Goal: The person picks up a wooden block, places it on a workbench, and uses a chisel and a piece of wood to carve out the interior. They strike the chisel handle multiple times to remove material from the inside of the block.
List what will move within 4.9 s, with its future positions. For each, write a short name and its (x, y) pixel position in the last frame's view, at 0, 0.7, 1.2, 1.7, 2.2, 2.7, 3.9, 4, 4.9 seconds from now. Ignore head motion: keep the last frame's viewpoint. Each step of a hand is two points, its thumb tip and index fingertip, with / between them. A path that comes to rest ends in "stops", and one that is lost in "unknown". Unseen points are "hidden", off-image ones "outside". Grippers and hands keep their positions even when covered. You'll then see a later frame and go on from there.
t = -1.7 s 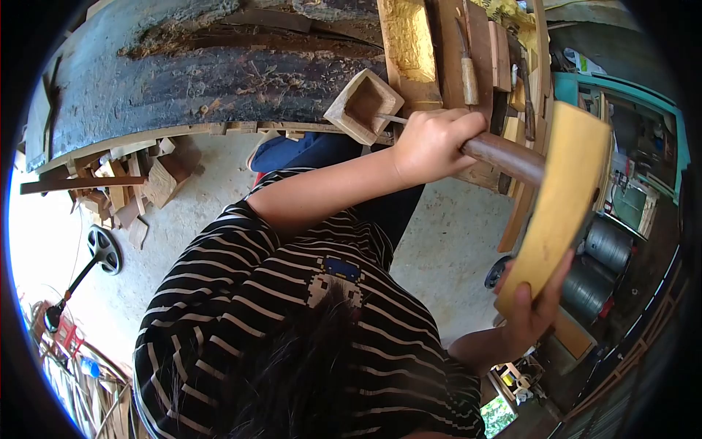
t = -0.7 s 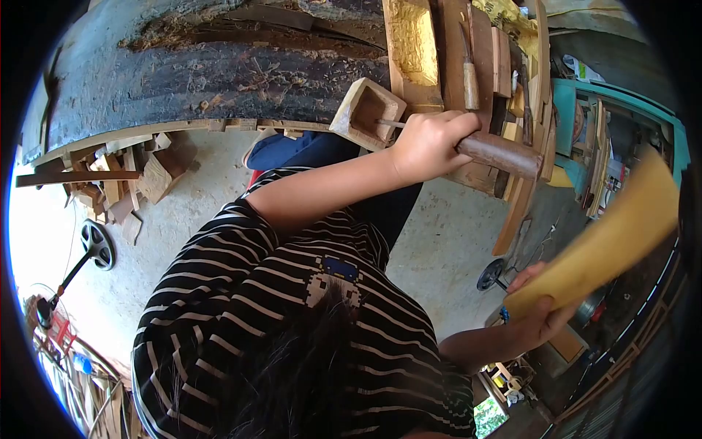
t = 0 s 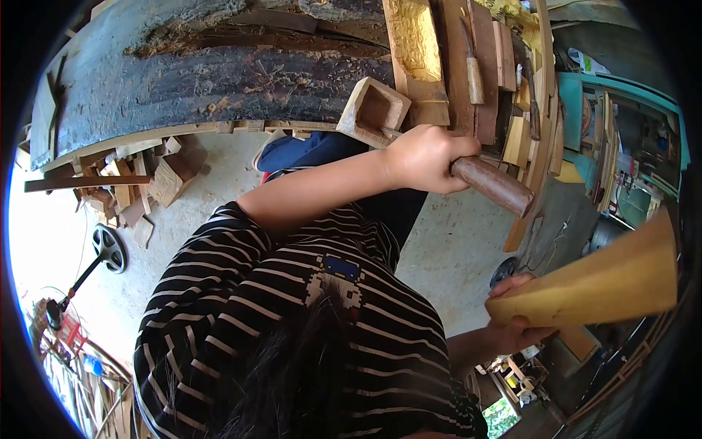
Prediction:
chisel with thick dark wooden handle: (456, 165) (456, 175) (457, 168) (447, 168) (453, 153) (452, 148) (451, 145) (451, 148) (480, 213)
long yellow wooden mallet stick: (592, 285) (547, 274) (555, 255) (566, 255) (535, 204) (582, 264) (585, 258) (585, 297) (558, 274)
left hand: (467, 178)/(468, 156) (461, 185)/(464, 168) (463, 176)/(470, 158) (454, 178)/(463, 161) (455, 159)/(461, 140) (456, 156)/(463, 136) (459, 158)/(465, 136) (458, 158)/(463, 137) (457, 213)/(491, 195)
right hand: (520, 323)/(567, 285) (493, 296)/(534, 272) (503, 283)/(543, 264) (528, 290)/(554, 261) (496, 272)/(545, 250) (520, 282)/(567, 264) (529, 301)/(570, 270) (526, 317)/(563, 279) (495, 333)/(506, 287)

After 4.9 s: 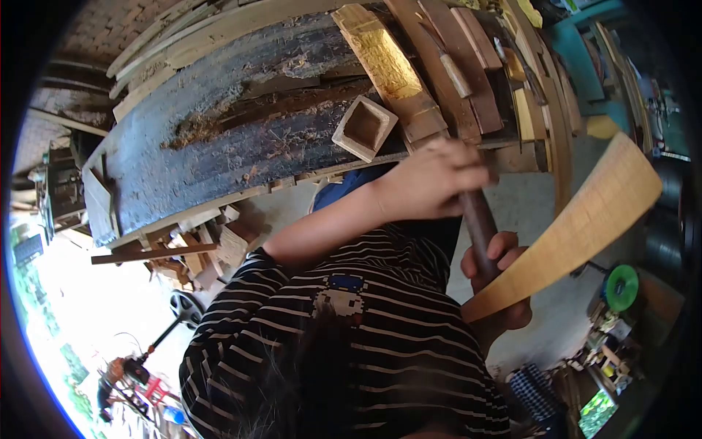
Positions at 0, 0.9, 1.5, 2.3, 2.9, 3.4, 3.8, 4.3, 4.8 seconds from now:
hollowed square wooden block: (364, 128) (468, 145) (439, 136) (364, 64) (358, 53) (349, 52) (330, 73) (312, 69) (326, 71)
chisel with thick dark wooden handle: (469, 198) (541, 221) (536, 218) (526, 202) (517, 192) (501, 188) (494, 188) stops
long yellow wooden mallet stick: (573, 233) (575, 266) (568, 261) (562, 244) (556, 232) (545, 223) (537, 220) stops
wooden plank with carved yellow trough: (393, 77) (393, 77) (386, 79) (380, 92) stops
left hand: (459, 206)/(481, 177) (451, 167)/(463, 111) (428, 149)/(433, 107) (358, 88)/(355, 38) (355, 74)/(344, 27) (347, 80)/(322, 38) (333, 98)/(305, 53) (319, 102)/(309, 60) (330, 100)/(313, 60)
right hand: (516, 317)/(514, 264) (546, 308)/(546, 260) (545, 303)/(542, 259) (540, 283)/(538, 239) (540, 272)/(534, 228) (531, 266)/(522, 222) (522, 263)/(513, 218) stops

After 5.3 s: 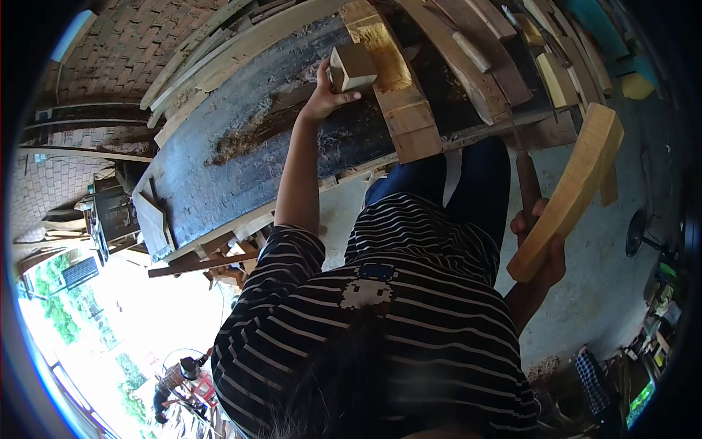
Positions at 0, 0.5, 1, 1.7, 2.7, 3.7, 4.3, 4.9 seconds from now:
hollowed square wooden block: (352, 68) (332, 78) (328, 88) (318, 97) (376, 57) (367, 50) (356, 49) (356, 49)
chisel with thick dark wooden handle: (524, 165) (526, 169) (525, 167) (523, 169) (518, 165) (512, 155) (425, 99) (429, 78)
long yellow wooden mallet stick: (571, 194) (573, 200) (574, 197) (572, 197) (569, 190) (586, 201) (514, 106) (570, 120)
left hand: (360, 94)/(333, 59) (344, 102)/(329, 68) (296, 75)/(306, 69) (305, 88)/(312, 87) (382, 78)/(389, 59) (393, 85)/(382, 53) (454, 121)/(454, 110) (459, 97)/(460, 75)
right hand: (561, 239)/(548, 195) (565, 241)/(552, 199) (565, 240)/(552, 197) (562, 241)/(547, 200) (562, 233)/(548, 190) (561, 273)/(552, 225) (504, 217)/(480, 118) (535, 169)/(535, 136)

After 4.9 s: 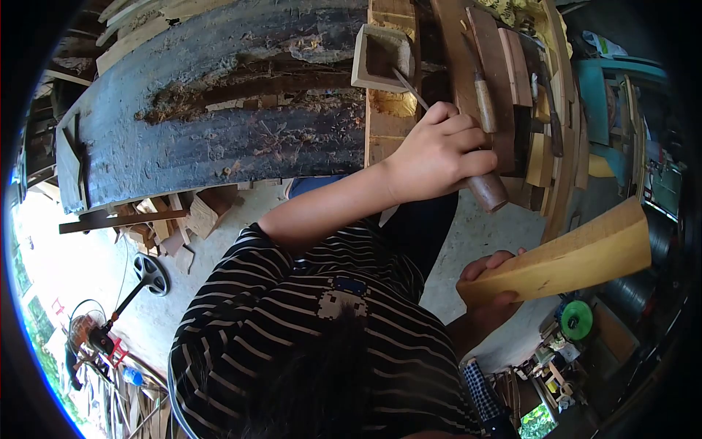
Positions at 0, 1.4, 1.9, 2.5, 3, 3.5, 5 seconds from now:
hollowed square wooden block: (383, 58) (383, 58) (383, 58) (383, 58) (383, 58) (383, 58) (389, 38)
chisel with thick dark wooden handle: (452, 140) (427, 149) (421, 150) (417, 156) (416, 140) (409, 148) (313, 66)
long yellow wooden mallet stick: (559, 263) (475, 284) (483, 290) (461, 322) (438, 221) (438, 252) (467, 252)
left hand: (470, 175)/(489, 163) (447, 191)/(455, 175) (445, 195)/(448, 174) (442, 201)/(445, 185) (436, 199)/(443, 184) (425, 199)/(431, 189) (378, 30)/(364, 25)
right hand: (515, 298)/(519, 245) (416, 272)/(434, 255) (422, 264)/(433, 252) (402, 272)/(425, 259) (405, 263)/(431, 243) (404, 263)/(424, 249) (418, 272)/(435, 260)

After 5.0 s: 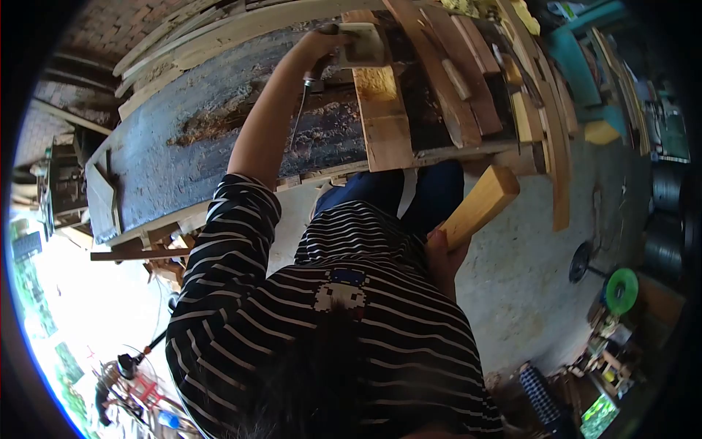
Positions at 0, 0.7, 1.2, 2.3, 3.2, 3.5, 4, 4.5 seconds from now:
hollowed square wooden block: (361, 45) (309, 146) (314, 147) (314, 147) (314, 147) (314, 147) (314, 147) (346, 151)
chisel with thick dark wooden handle: (310, 79) (336, 193) (266, 216) (265, 135) (364, 183) (349, 200) (377, 187) (391, 142)
long yellow wooden mallet stick: (478, 207) (443, 211) (454, 208) (493, 80) (492, 92) stops
left hand: (351, 41)/(342, 41) (297, 156)/(303, 155) (236, 211)/(240, 202) (270, 111)/(261, 115) (388, 175)/(359, 166) (391, 222)/(347, 213) (333, 170)/(297, 123) (346, 184)/(326, 125)
right hand: (435, 233)/(449, 221) (424, 227)/(423, 220) (432, 219)/(438, 212) (487, 105)/(507, 95) (539, 326)/(560, 342) (378, 174)/(368, 163) (412, 162)/(377, 162) (401, 138)/(413, 113)

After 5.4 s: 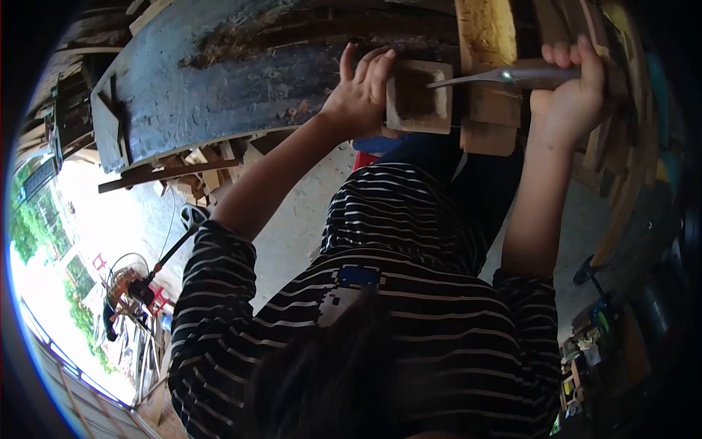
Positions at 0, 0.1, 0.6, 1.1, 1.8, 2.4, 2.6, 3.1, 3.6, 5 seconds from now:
chisel with thick dark wooden handle: (524, 75) (513, 81) (511, 76) (515, 94) (515, 90) (522, 79) (523, 106) (530, 86) (537, 107) (535, 98)
right hand: (580, 42)/(584, 63) (579, 57)/(576, 73) (558, 20)/(573, 43) (580, 72)/(576, 84) (577, 62)/(579, 76) (573, 36)/(583, 56) (584, 88)/(581, 101) (572, 39)/(590, 65) (597, 86)/(607, 103) (592, 76)/(602, 101)

